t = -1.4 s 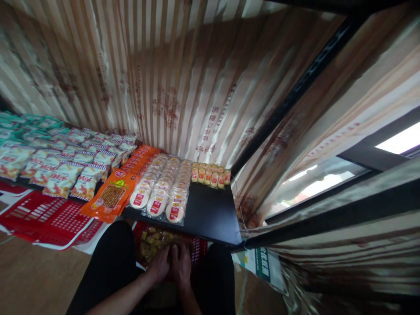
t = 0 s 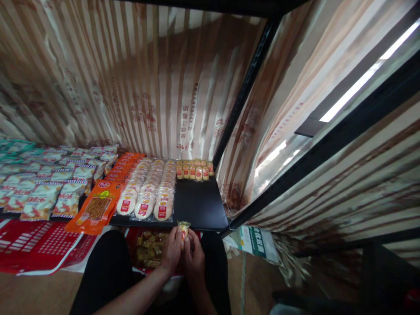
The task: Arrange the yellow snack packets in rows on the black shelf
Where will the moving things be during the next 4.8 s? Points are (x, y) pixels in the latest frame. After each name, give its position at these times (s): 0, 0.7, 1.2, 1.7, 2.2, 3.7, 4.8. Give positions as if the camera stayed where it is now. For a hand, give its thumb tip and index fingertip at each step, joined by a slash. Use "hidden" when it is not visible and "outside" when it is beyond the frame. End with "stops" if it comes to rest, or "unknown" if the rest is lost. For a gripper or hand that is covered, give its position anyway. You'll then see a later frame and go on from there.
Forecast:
small yellow snack packet: (183, 233) (192, 230) (198, 222) (195, 219) (197, 210) (215, 183) (214, 172)
left hand: (180, 229)/(185, 233) (193, 223)/(192, 224) (197, 225)/(195, 222) (194, 222)/(196, 218) (198, 210)/(196, 205) (211, 191)/(215, 186) (212, 184)/(214, 178)
right hand: (187, 239)/(187, 230) (199, 230)/(201, 223) (204, 224)/(207, 219) (201, 223)/(203, 212) (201, 219)/(203, 209) (213, 191)/(218, 184) (213, 184)/(216, 174)

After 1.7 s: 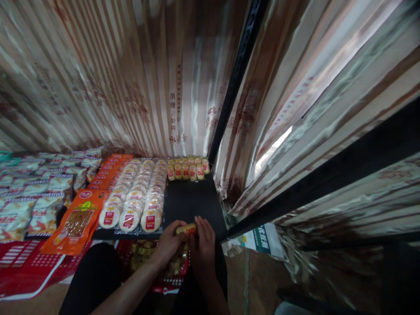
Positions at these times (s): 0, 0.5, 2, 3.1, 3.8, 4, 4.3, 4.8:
small yellow snack packet: (186, 229) (190, 218) (210, 183) (209, 170) stops
left hand: (185, 234)/(187, 227) (190, 217)/(189, 211) (206, 193)/(210, 187) (207, 184)/(210, 176) stops
right hand: (193, 234)/(195, 220) (194, 229)/(196, 216) (208, 193)/(214, 183) (208, 184)/(212, 172) stops

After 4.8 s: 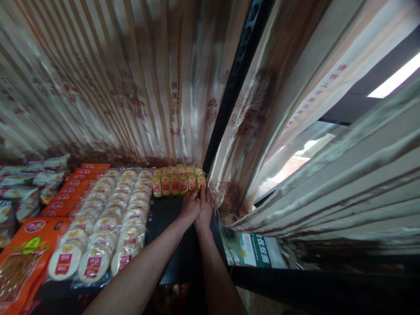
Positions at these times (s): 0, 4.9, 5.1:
right hand: (199, 200)/(203, 185) outside outside

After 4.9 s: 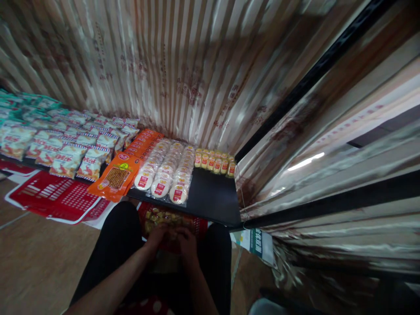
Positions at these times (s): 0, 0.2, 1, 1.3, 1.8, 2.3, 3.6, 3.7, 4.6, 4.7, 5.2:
small yellow snack packet: hidden (175, 231) (179, 229) (182, 231) (184, 229) (187, 229) (211, 217) (213, 213) (223, 194) (224, 193) (230, 185)
right hand: (179, 235)/(176, 232) (182, 232)/(179, 228) (186, 227)/(185, 224) (192, 224)/(189, 229) (194, 227)/(192, 232) (191, 236)/(190, 241) (210, 224)/(207, 219) (212, 220)/(209, 215) (223, 202)/(222, 199) (224, 201)/(223, 197) (228, 193)/(229, 188)

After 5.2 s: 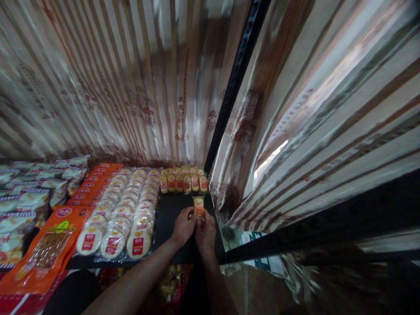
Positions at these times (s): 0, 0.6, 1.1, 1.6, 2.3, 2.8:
small yellow snack packet: (199, 207) (204, 193) (204, 189) stops
left hand: (193, 215)/(196, 209) (199, 203)/(203, 197) (201, 198)/(204, 193) (202, 199)/(202, 191) (200, 201)/(200, 193) (199, 211)/(202, 206)
right hand: (200, 217)/(201, 209) (202, 204)/(208, 194) (202, 200)/(208, 191) (203, 201)/(206, 191) (203, 202)/(206, 192) (203, 211)/(203, 200)

